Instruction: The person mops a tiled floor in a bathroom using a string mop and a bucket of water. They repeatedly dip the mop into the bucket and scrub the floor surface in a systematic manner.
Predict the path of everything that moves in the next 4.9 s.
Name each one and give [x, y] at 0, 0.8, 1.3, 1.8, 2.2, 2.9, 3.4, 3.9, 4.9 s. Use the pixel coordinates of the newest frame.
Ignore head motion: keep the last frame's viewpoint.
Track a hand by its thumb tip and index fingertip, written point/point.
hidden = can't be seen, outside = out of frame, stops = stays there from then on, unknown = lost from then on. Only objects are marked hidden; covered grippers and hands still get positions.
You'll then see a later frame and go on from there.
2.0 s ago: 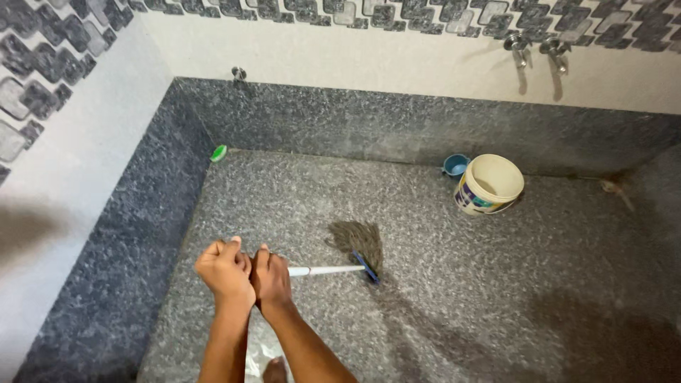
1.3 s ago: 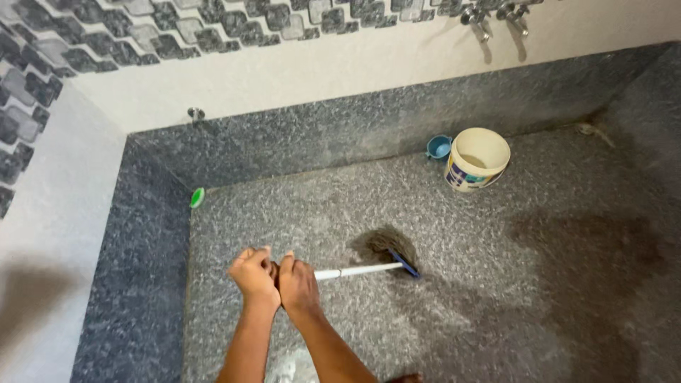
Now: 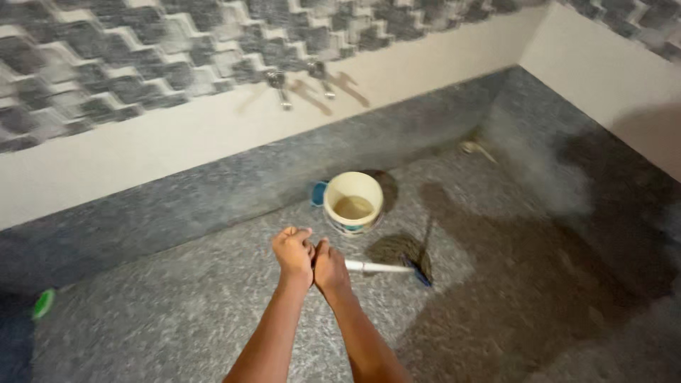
string mop with white handle: [392, 268] [527, 237] [529, 217] [499, 107] [377, 99] [381, 128] [356, 118] [310, 154] [298, 171]
left hand: [308, 231]/[296, 244] [464, 160]/[453, 166] [477, 144]/[476, 156] [426, 10]/[416, 45] outside/[282, 24] outside/[131, 28] outside/[105, 56] [150, 66]/[158, 97] [232, 146]/[239, 156]
right hand: [314, 251]/[320, 249] [470, 178]/[448, 193] [466, 173]/[464, 175] [389, 75]/[397, 74] [229, 78]/[246, 73] [159, 97]/[164, 115] [144, 113]/[150, 110] [167, 136]/[176, 127] [243, 170]/[244, 183]

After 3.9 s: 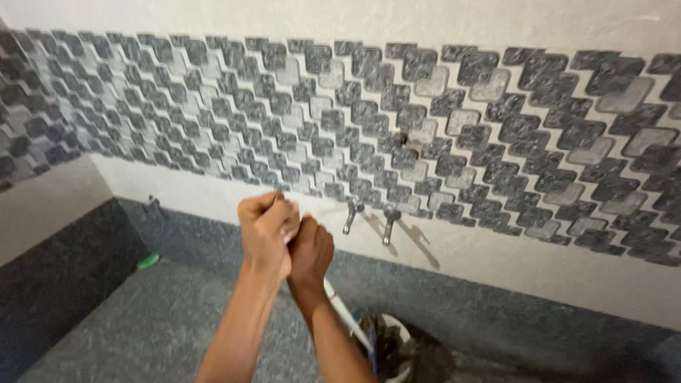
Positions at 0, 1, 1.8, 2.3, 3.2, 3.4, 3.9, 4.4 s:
string mop with white handle: [355, 329] [380, 308] [369, 286] [368, 296] [371, 295] [371, 291] [375, 297] [374, 306]
left hand: [292, 203]/[276, 225] [347, 248]/[343, 260] [325, 219]/[324, 232] [333, 232]/[329, 245] [340, 226]/[333, 239] [346, 229]/[340, 242] [338, 233]/[332, 246] [350, 234]/[343, 247]
right hand: [292, 227]/[302, 226] [347, 266]/[340, 274] [316, 250]/[321, 254] [325, 264]/[329, 263] [330, 256]/[331, 259] [343, 262]/[337, 257] [333, 262]/[334, 264] [330, 276]/[334, 281]

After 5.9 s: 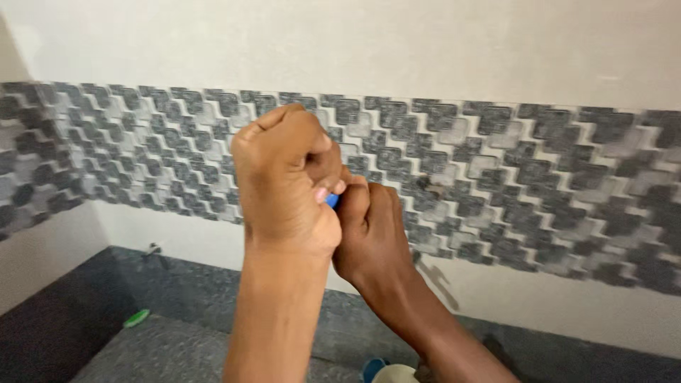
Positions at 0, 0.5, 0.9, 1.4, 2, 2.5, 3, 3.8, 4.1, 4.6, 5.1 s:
string mop with white handle: [333, 200] outside outside hidden hidden hidden hidden hidden hidden hidden hidden
left hand: [317, 133]/[300, 166] outside outside outside outside unknown
right hand: [350, 192]/[347, 210] outside outside outside outside unknown

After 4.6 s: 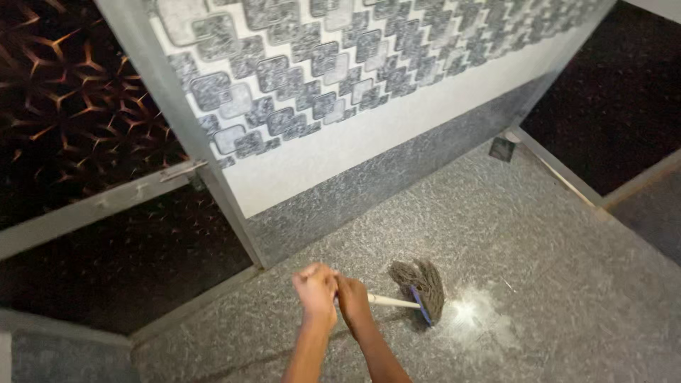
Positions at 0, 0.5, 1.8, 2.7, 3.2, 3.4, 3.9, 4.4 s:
string mop with white handle: [402, 303] [368, 276] [454, 229] [406, 181] [419, 187] [423, 191] [460, 215] [540, 233]
left hand: [328, 270]/[329, 279] [293, 214]/[286, 230] [407, 162]/[401, 167] [346, 129]/[339, 138] [352, 123]/[345, 130] [353, 125]/[345, 132] [380, 164]/[375, 171] [474, 183]/[467, 192]
right hand: [341, 277]/[333, 294] [304, 230]/[296, 246] [401, 192]/[399, 195] [350, 149]/[347, 160] [357, 142]/[356, 148] [360, 140]/[359, 151] [387, 179]/[383, 190] [484, 195]/[470, 206]

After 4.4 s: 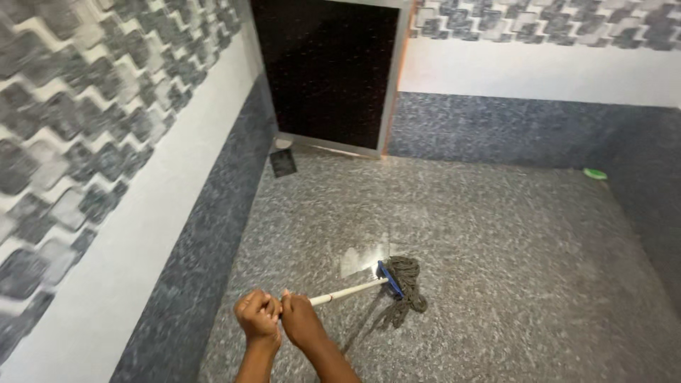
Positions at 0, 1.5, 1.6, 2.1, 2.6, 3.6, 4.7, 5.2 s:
string mop with white handle: [362, 287] [528, 200] [549, 208] [657, 286] outside outside outside outside
left hand: [263, 291]/[262, 309] [470, 152]/[463, 162] [491, 156]/[485, 165] [598, 197]/[584, 199] [680, 252]/[662, 247] outside unknown
right hand: [284, 290]/[282, 310] [478, 167]/[462, 181] [498, 171]/[483, 184] [593, 215]/[586, 221] [680, 271]/[649, 272] outside unknown

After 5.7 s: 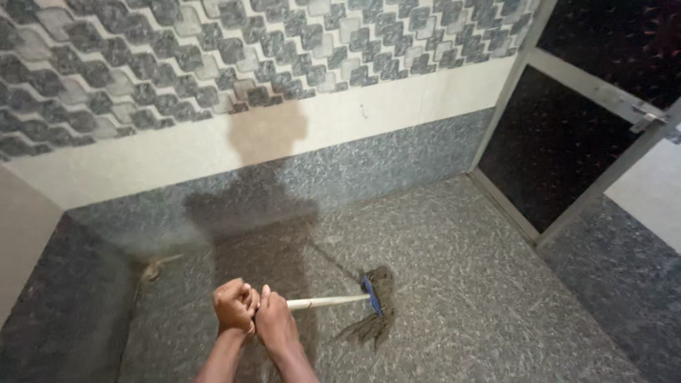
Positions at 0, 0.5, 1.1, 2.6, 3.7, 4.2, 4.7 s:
string mop with white handle: [346, 300] [338, 295] [365, 259] [572, 267] outside outside outside
left hand: [243, 285]/[236, 303] [240, 268]/[231, 284] [264, 239]/[258, 251] [509, 192]/[498, 192] outside outside outside
right hand: [266, 287]/[264, 304] [262, 274]/[258, 291] [284, 244]/[283, 260] [523, 204]/[505, 210] outside outside outside

